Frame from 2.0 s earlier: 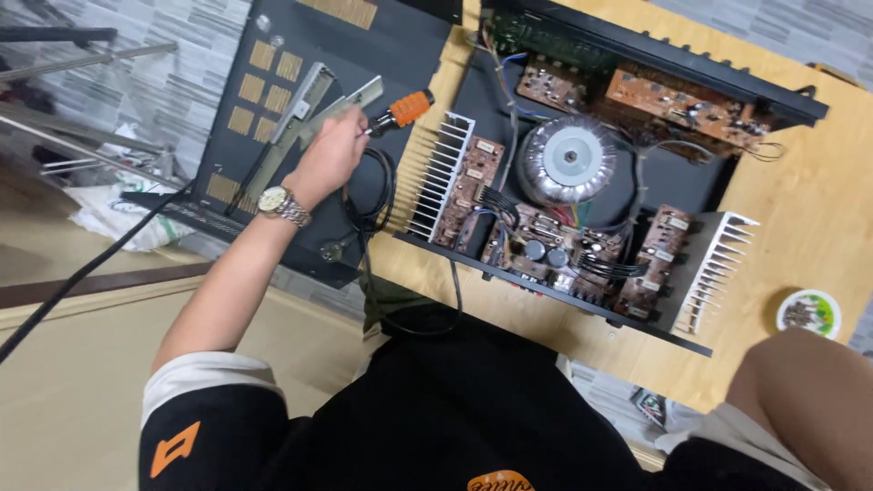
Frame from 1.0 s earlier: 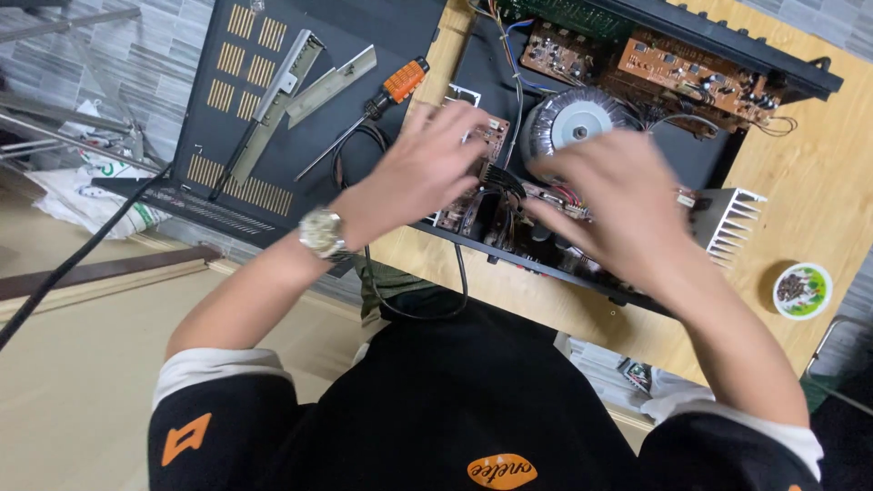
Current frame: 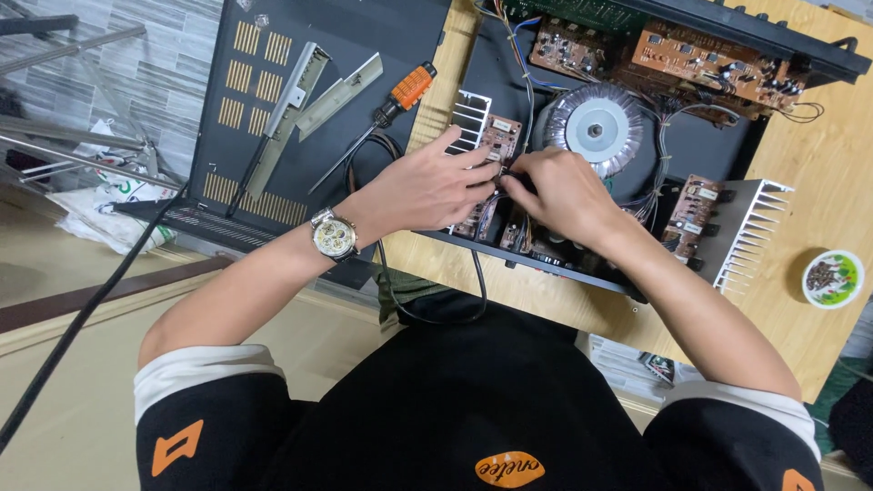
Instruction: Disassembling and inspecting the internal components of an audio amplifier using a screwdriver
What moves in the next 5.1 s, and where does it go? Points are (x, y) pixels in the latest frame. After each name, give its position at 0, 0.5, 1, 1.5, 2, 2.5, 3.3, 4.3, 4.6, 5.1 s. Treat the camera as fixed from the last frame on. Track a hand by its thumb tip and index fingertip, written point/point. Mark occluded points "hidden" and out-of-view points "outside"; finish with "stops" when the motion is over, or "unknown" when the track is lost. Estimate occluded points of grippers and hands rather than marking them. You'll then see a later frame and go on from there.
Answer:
black wire bundle with grey connector: (505, 173) (504, 170) (501, 172) (501, 174) (521, 181) (547, 181) hidden hidden hidden hidden
left hand: (475, 198)/(490, 185) (464, 194)/(489, 180) (463, 194)/(488, 179) (464, 193)/(484, 180) (488, 174)/(501, 155) (524, 112)/(499, 119) (520, 125)/(512, 140) (519, 125)/(516, 139) (521, 126)/(517, 135) (520, 126)/(518, 129)
right hand: (506, 182)/(515, 177) (510, 177)/(517, 184) (509, 173)/(516, 185) (512, 171)/(519, 186) (529, 193)/(545, 188) (554, 205)/(574, 193) (496, 197)/(525, 187) (500, 189)/(527, 191) (506, 183)/(516, 144) (513, 175)/(524, 150)

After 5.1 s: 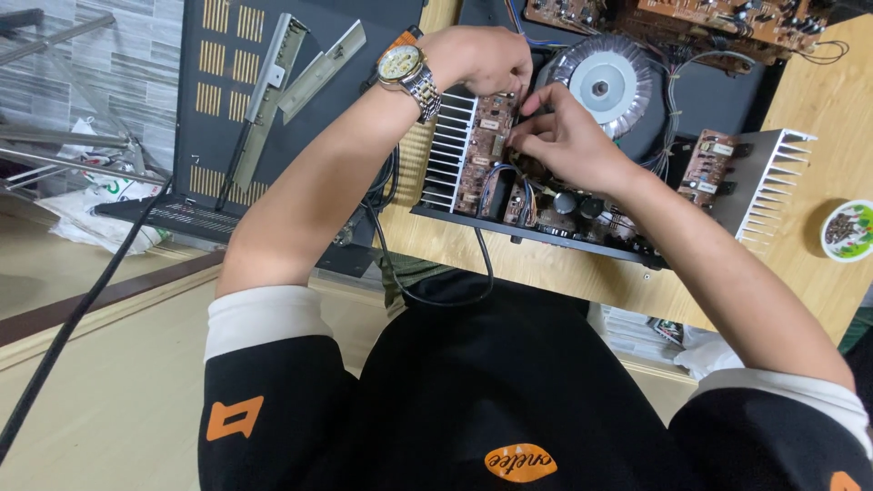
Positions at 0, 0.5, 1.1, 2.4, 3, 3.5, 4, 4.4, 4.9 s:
orange-handled screwdriver: (370, 85) (370, 85) hidden (376, 77) (615, 190) (597, 155) (594, 150) stops
left hand: (519, 89)/(517, 93) (518, 84)/(513, 100) (483, 16)/(487, 16) (370, 100)/(369, 104) (614, 196)/(627, 187) (588, 168)/(595, 173) (582, 159)/(594, 159) (612, 158)/(642, 119) (592, 182)/(653, 130)
right hand: (515, 143)/(527, 115) (518, 151)/(519, 125) (536, 156)/(543, 148) (601, 188)/(598, 121) (663, 236)/(669, 197) (642, 198)/(639, 158) (637, 192)/(639, 149) (637, 179)/(650, 133) (639, 182)/(657, 149)

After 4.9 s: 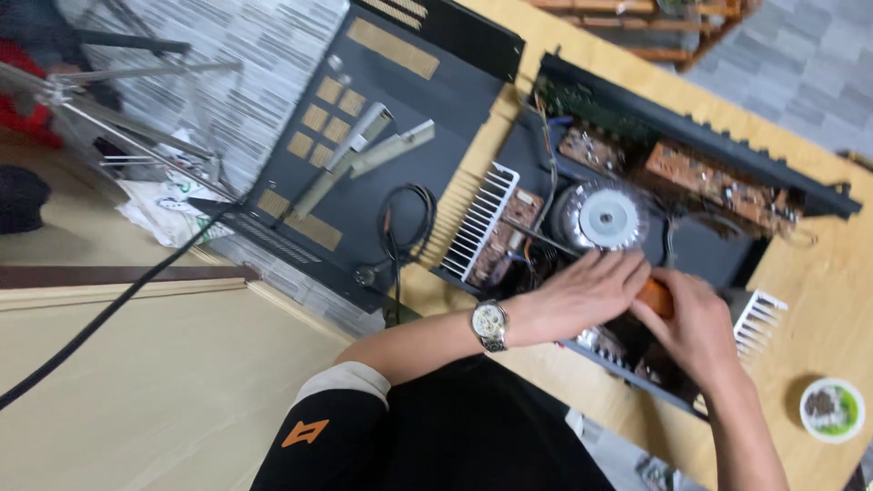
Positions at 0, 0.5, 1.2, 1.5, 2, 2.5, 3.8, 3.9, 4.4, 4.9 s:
left hand: (591, 291)/(647, 262) (616, 289)/(645, 270) (614, 266)/(675, 258) (646, 274)/(653, 273) (623, 266)/(677, 254) (629, 291)/(672, 255) (621, 271)/(674, 253) (621, 263)/(674, 256) (617, 278)/(678, 258) (618, 288)/(673, 258)

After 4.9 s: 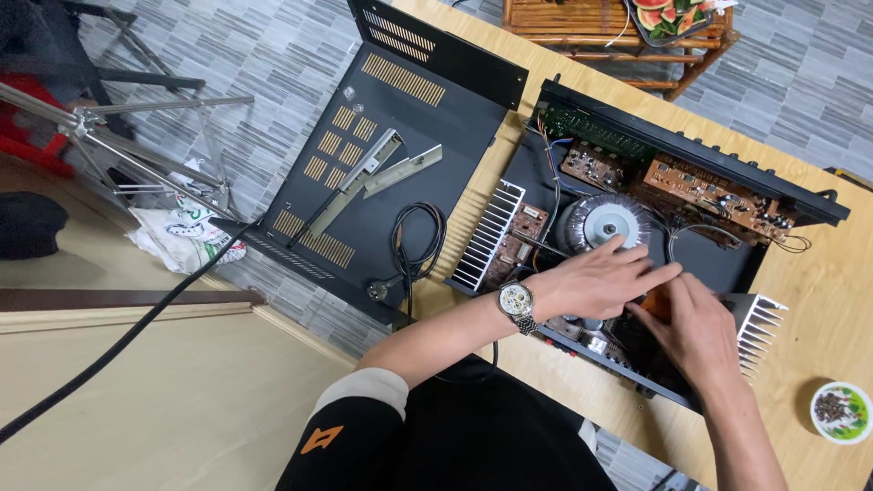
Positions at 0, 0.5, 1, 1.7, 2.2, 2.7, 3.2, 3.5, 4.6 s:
left hand: (624, 296)/(675, 264) (622, 296)/(677, 263) (633, 288)/(676, 263) (625, 287)/(675, 260) (628, 294)/(675, 260) (629, 287)/(675, 259) (619, 272)/(671, 258) (631, 288)/(675, 260) (634, 309)/(647, 287)
right hand: (632, 309)/(664, 289) (636, 308)/(667, 289) (633, 307)/(667, 283) (636, 302)/(673, 295) (636, 299)/(670, 282) (631, 303)/(670, 275) (634, 303)/(673, 276) (635, 298)/(673, 287) (652, 288)/(654, 270)

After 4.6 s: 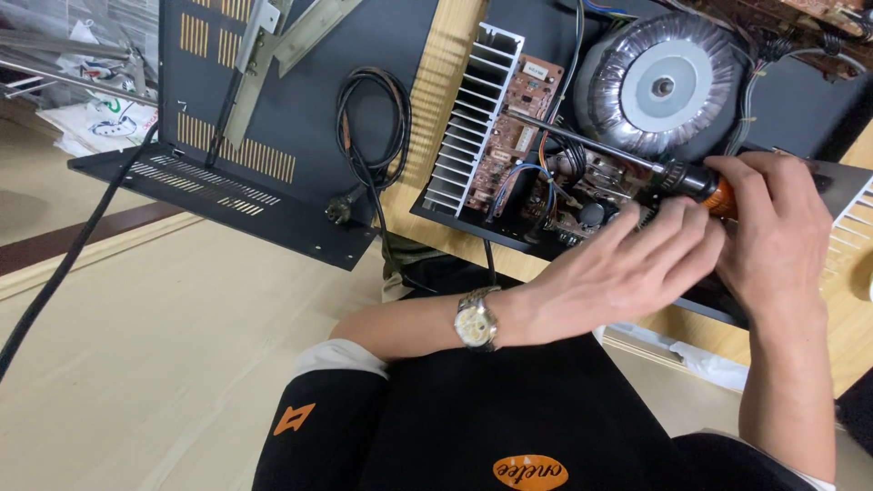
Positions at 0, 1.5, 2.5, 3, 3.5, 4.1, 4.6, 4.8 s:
orange-handled screwdriver: (638, 161) (658, 161) (659, 172) (658, 171) (656, 169) (661, 157) stops
left hand: (682, 245)/(710, 215) (534, 170)/(553, 138) (513, 142)/(503, 141) (506, 139)/(505, 129) (492, 149)/(504, 117) (505, 133)/(499, 125) (506, 131)/(500, 125) (517, 120)/(510, 114)
right hand: (708, 183)/(717, 156) (700, 204)/(744, 177) (692, 213)/(742, 185) (690, 211)/(737, 186) (695, 209)/(742, 185) (697, 204)/(749, 180) stops

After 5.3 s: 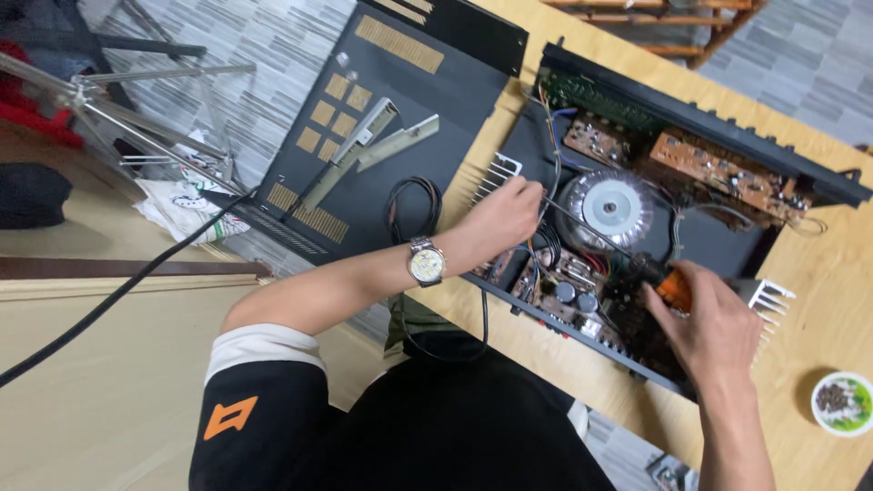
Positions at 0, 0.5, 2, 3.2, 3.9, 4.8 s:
orange-handled screwdriver: (617, 247) (619, 248) (590, 276) (586, 277) (586, 273) (592, 273)
left hand: (504, 226)/(508, 212) (511, 222)/(508, 222) (480, 198)/(480, 211) (584, 316)/(585, 296) (608, 281)/(620, 260) (588, 285)/(626, 273)
right hand: (645, 286)/(677, 266) (646, 281)/(677, 267) (629, 303)/(647, 279) (624, 306)/(638, 279) (634, 309)/(648, 283) (640, 307)/(655, 282)

